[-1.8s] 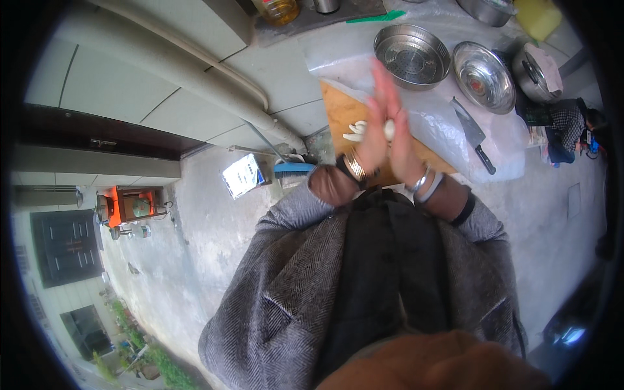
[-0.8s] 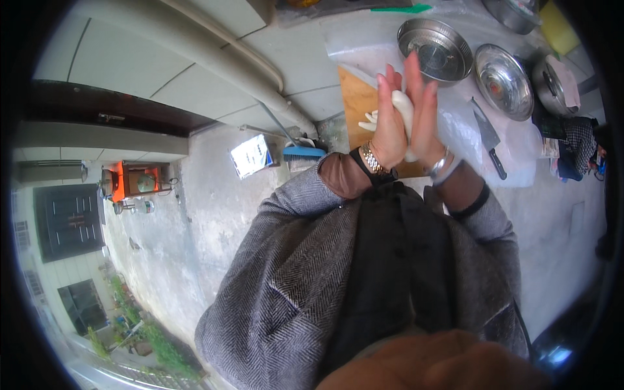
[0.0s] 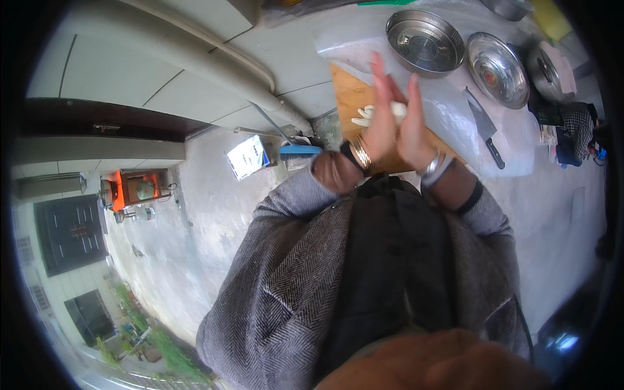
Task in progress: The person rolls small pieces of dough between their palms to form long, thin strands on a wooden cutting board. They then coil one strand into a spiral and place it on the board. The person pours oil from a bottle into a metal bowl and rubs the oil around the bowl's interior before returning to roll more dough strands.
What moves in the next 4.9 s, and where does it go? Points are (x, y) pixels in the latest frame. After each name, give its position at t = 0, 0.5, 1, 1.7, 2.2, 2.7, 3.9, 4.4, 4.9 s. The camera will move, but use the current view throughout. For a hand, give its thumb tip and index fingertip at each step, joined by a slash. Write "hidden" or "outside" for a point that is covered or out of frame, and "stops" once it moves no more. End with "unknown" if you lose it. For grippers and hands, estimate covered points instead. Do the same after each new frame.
long white dough strand: (398, 111) (415, 130) (389, 116) (416, 113) (414, 104) (423, 108) (391, 117) (414, 119) (385, 148)
left hand: (369, 73)/(372, 50) (392, 88)/(399, 65) (366, 74)/(370, 56) (398, 88)/(388, 77) (413, 108)/(395, 88) (413, 95)/(394, 77) (382, 84)/(406, 85) (389, 96)/(391, 87) (362, 127)/(383, 136)
right hand: (418, 82)/(396, 71) (431, 80)/(410, 60) (419, 86)/(399, 62) (427, 101)/(393, 97) (439, 95)/(396, 90) (434, 100)/(394, 92) (428, 90)/(392, 81) (420, 97)/(390, 92) (374, 169)/(376, 172)

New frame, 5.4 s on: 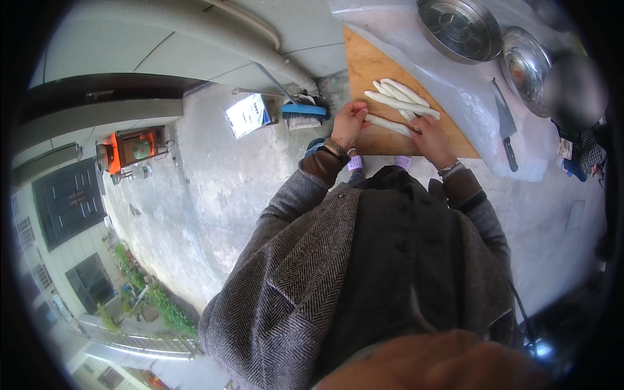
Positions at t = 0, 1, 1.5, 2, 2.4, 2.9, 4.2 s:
bunch of cut dough strips: (402, 100) (403, 91) (410, 91) (409, 100) (407, 96) (404, 83) (404, 83)
left hand: (365, 110)/(364, 105) (395, 119)/(390, 87) (397, 103)/(399, 74) (396, 119)/(400, 85) (388, 99)/(396, 81) (398, 124)/(396, 95) (401, 130)/(389, 92)
right hand: (413, 135)/(415, 122) (410, 120)/(419, 92) (422, 98)/(434, 73) (418, 112)/(425, 89) (417, 113)/(420, 91) (401, 124)/(405, 100) (395, 122)/(406, 94)

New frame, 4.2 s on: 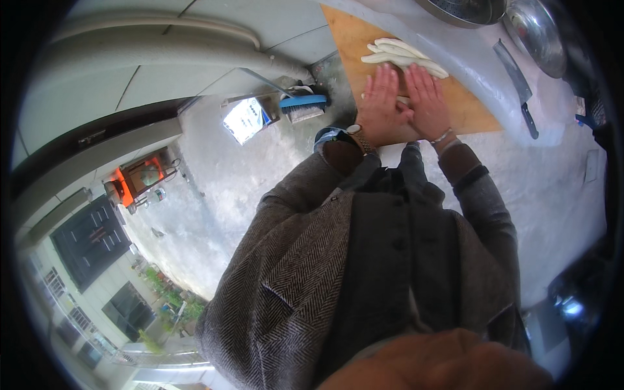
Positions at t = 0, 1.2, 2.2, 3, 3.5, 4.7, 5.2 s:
long white dough strand: (401, 99) (406, 101) (416, 102) (406, 118) (416, 120) (404, 120) (406, 117)
left hand: (411, 112)/(390, 72) (398, 116)/(385, 79) (403, 116)/(397, 83) (430, 150)/(431, 116) (421, 148)/(419, 109) (386, 143)/(382, 106) (382, 128)/(373, 92)
right hand: (402, 104)/(409, 71) (413, 123)/(429, 90) (450, 146)/(452, 141) (425, 153)/(436, 123) (428, 154)/(439, 122) (423, 142)/(431, 106) (434, 136)/(445, 103)

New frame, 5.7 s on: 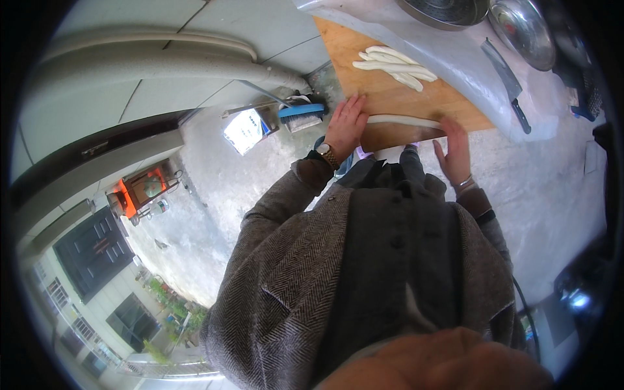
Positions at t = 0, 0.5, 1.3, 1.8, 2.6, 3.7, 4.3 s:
long white dough strand: (403, 120) (399, 151) (431, 119) (449, 109) (431, 98) (435, 85) (439, 96)
left hand: (363, 125)/(365, 114) (390, 166)/(385, 144) (396, 149)/(390, 137) (430, 116)/(429, 108) (397, 101)/(396, 96) (326, 187)/(325, 180) (317, 34)/(393, 12)
right hand: (431, 141)/(440, 120) (427, 109)/(424, 129) (489, 84)/(476, 96) (484, 74)/(448, 66) (457, 61)/(416, 55) (472, 46)/(415, 37) (470, 68)/(417, 38)

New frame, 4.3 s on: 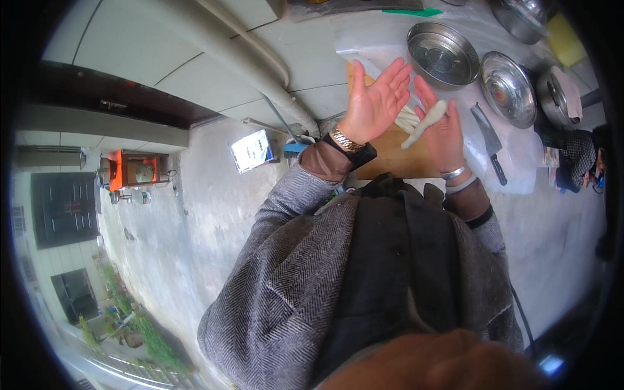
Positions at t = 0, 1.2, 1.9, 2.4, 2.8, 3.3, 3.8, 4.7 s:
long white dough strand: (425, 123) (419, 123) (422, 114) (443, 117) (452, 116) (416, 106) (444, 130) (445, 124)
left hand: (352, 62)/(404, 63) (405, 79)/(413, 63) (411, 80)/(406, 53) (431, 100)/(426, 73) (436, 98)/(428, 78) (414, 77)/(420, 78) (427, 91)/(421, 89) (439, 84)/(419, 78)
right hand: (448, 101)/(416, 82) (450, 96)/(429, 69) (448, 91)/(424, 76) (459, 96)/(431, 82) (464, 97)/(435, 85) (447, 102)/(425, 88) (453, 106)/(423, 95) (458, 106)/(426, 88)

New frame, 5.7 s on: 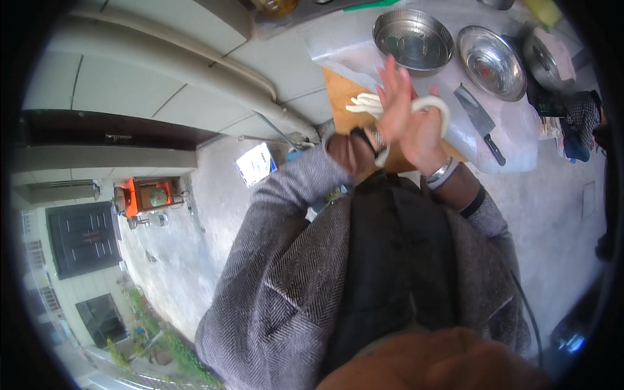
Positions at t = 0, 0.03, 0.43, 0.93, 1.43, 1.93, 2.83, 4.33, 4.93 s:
long white dough strand: (421, 103) (428, 105) (429, 101) (437, 100) (420, 104) (427, 103) (424, 129) (428, 136) (409, 135)
left hand: (427, 83)/(407, 60) (431, 89)/(412, 65) (416, 81)/(403, 61) (433, 95)/(413, 60) (404, 70)/(391, 55) (402, 78)/(390, 66) (417, 98)/(398, 62) (405, 94)/(399, 72) (397, 107)/(417, 120)
right hand: (445, 81)/(402, 74) (447, 82)/(408, 76) (448, 76)/(409, 71) (444, 83)/(407, 78) (444, 77)/(399, 72) (437, 87)/(402, 81) (427, 88)/(393, 82) (438, 95)/(402, 87) (408, 91)/(417, 83)

